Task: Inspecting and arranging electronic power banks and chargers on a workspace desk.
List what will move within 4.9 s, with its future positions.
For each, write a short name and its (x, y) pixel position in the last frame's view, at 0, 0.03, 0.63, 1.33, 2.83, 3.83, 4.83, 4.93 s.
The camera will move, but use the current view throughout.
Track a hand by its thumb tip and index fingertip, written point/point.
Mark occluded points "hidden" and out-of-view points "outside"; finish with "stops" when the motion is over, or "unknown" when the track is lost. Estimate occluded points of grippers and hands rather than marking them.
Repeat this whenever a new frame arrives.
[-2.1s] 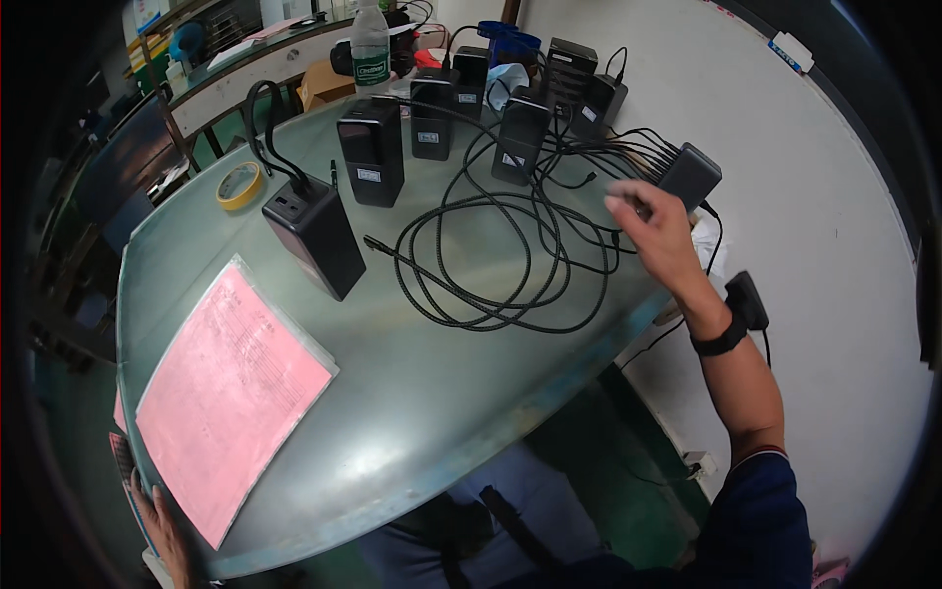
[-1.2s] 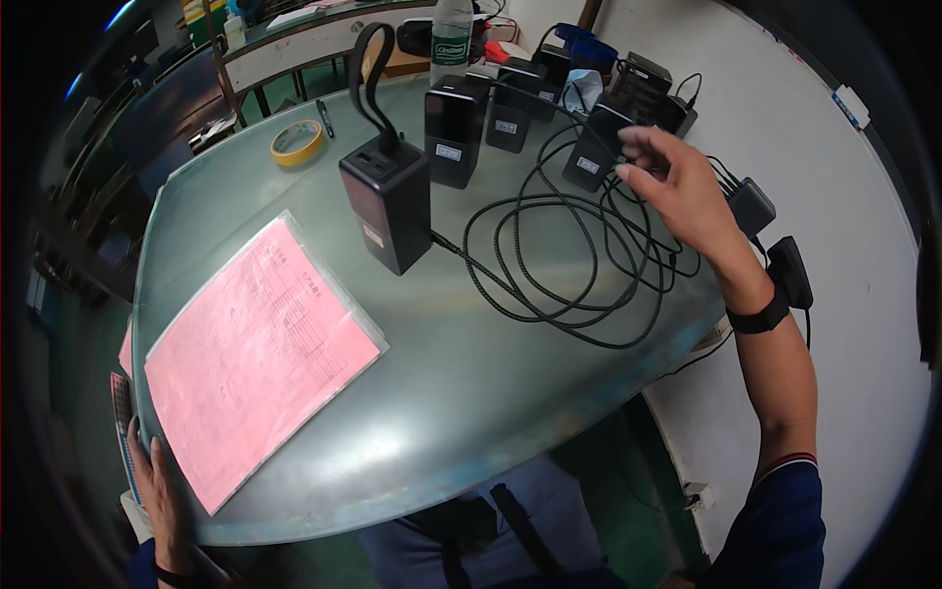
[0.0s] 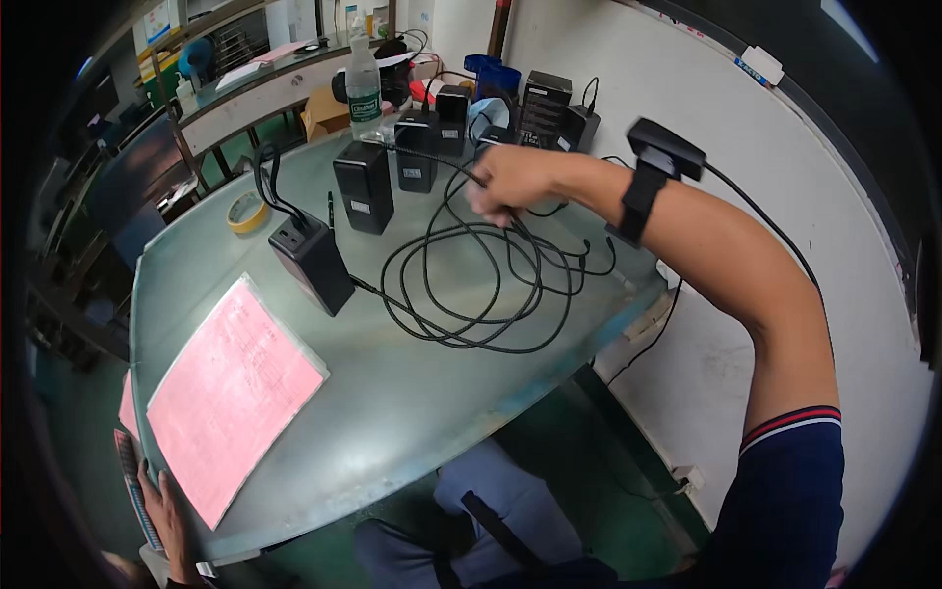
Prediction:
black braided charging cable: (468, 280) (464, 281) (483, 283) (411, 318) (439, 321) (459, 316) stops
left hand: (158, 478)/(144, 461) (158, 480)/(145, 463) (470, 362)/(435, 284) (60, 418)/(58, 327) (456, 441)/(458, 413) (394, 390)/(389, 352) stops
right hand: (466, 199)/(468, 196) (480, 210)/(485, 213) (447, 132)/(428, 125) (575, 240)/(568, 230) (361, 151)/(388, 133) (418, 151)/(371, 151) stops

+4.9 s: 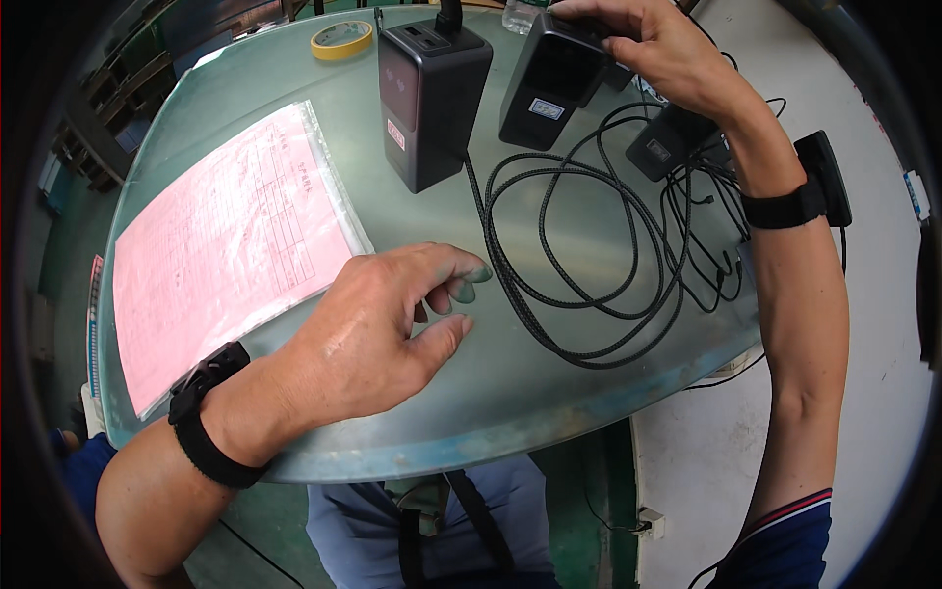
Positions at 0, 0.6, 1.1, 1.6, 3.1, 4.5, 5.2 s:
left hand: (457, 326)/(472, 273) (455, 327)/(469, 272) (463, 369)/(482, 295) (156, 388)/(129, 341) outside unknown
right hand: (622, 49)/(556, 18) (638, 50)/(586, 10) (650, 51)/outside (435, 163)/(484, 89) unknown

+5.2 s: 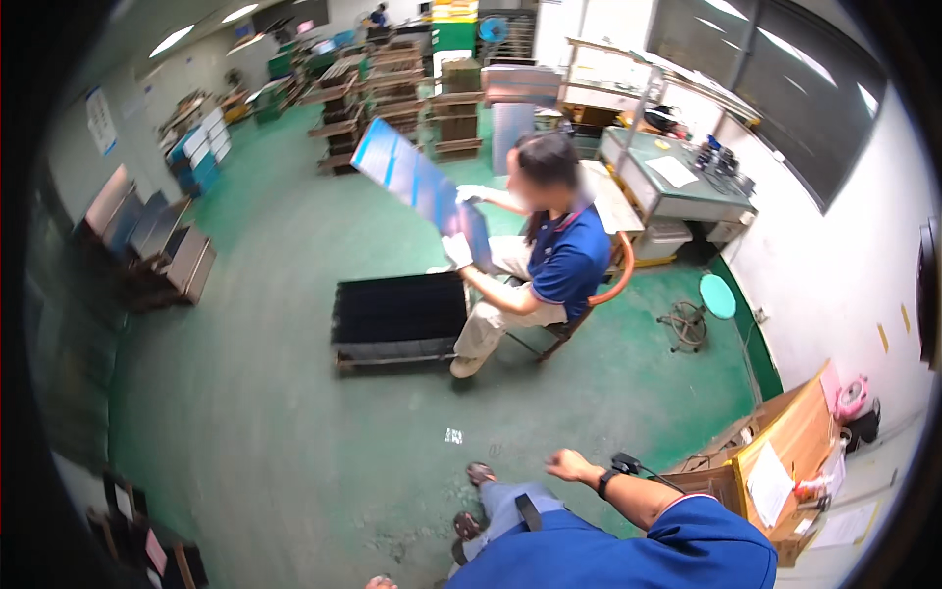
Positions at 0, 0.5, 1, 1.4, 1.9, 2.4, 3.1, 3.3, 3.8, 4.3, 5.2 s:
left hand: (390, 579)/(393, 578) (424, 509)/(422, 504) (415, 550)/(411, 550) outside outside outside outside outside unknown
right hand: (547, 472)/(551, 465) (645, 407)/(645, 408) (595, 421)/(596, 415) (446, 412)/(446, 408) (250, 449)/(252, 448) (216, 512)/(217, 511) outside unknown

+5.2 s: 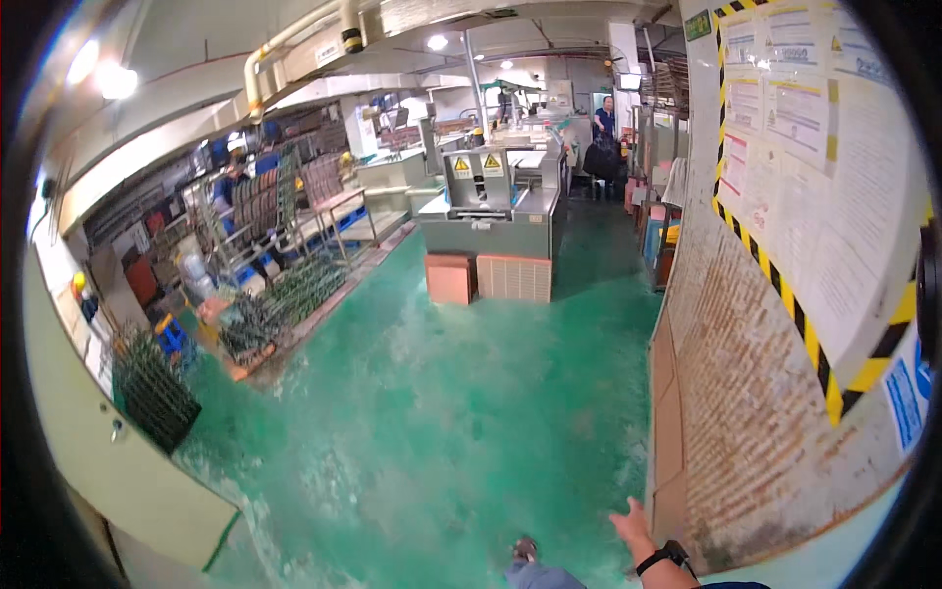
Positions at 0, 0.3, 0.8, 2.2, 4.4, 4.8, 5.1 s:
full black garbage bag: (602, 159) (602, 159) (602, 159) (609, 146) outside outside outside
left hand: outside (417, 554)/(420, 556) (478, 368)/(476, 367) (609, 158)/(600, 154) unknown
right hand: (612, 514)/(631, 492) (588, 417)/(602, 403) (643, 378)/(652, 385) (597, 300)/(602, 309) (323, 413)/(324, 411) (397, 454)/(396, 448) (423, 468)/(428, 462)

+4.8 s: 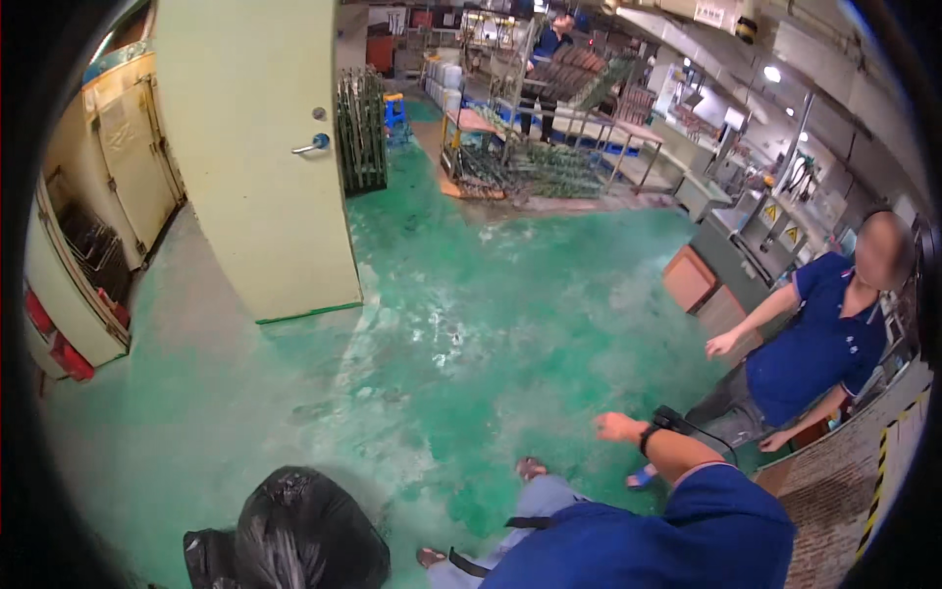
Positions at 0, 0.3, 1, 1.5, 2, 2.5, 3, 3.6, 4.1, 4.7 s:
full black garbage bag: (309, 537) (288, 542) (292, 552) stops
left hand: outside outside outside outside outside (358, 580)/(358, 581) (271, 496)/(275, 501) (222, 474)/(222, 478) (146, 368)/(146, 372) (139, 303)/(143, 310)
right hand: (597, 437)/(596, 428) (621, 477)/(625, 473) (608, 515)/(609, 499) (628, 515)/(627, 506) (589, 481)/(588, 478) (501, 425)/(497, 419) (396, 364)/(402, 364) (234, 300)/(240, 300) (194, 262)/(198, 262) (205, 222)/(207, 226)

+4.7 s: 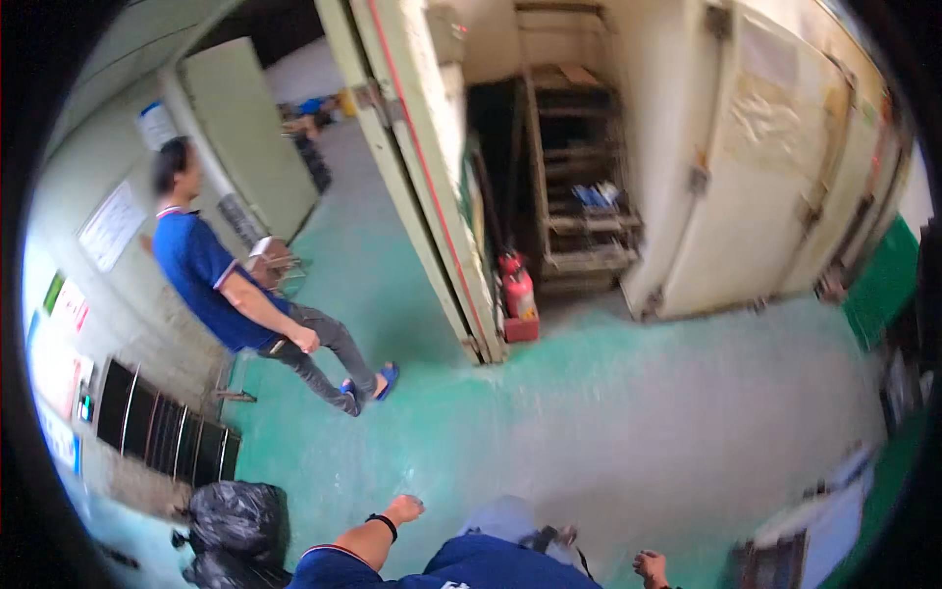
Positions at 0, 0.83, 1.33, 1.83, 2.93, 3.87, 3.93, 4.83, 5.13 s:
blue platform trolley with metal handle: (902, 399) (902, 399) (902, 399) (902, 399) (903, 389) (876, 375) (874, 381) (820, 418) (790, 453)
left hand: (423, 503)/(421, 507) (724, 323)/(723, 326) (814, 328)/(812, 331) (896, 335)/(896, 337) (919, 365)/(918, 362) (894, 347)/(893, 350) (892, 351)/(891, 351) (809, 388)/(807, 389) (764, 458)/(763, 459)
right hand: (639, 557)/(636, 554) (748, 531)/(744, 531) (862, 433)/(860, 438) (839, 443)/(834, 446) (868, 324)/(863, 327) (801, 273)/(796, 276) (795, 270)/(790, 273) (672, 300)/(661, 303) (602, 320)/(592, 322)

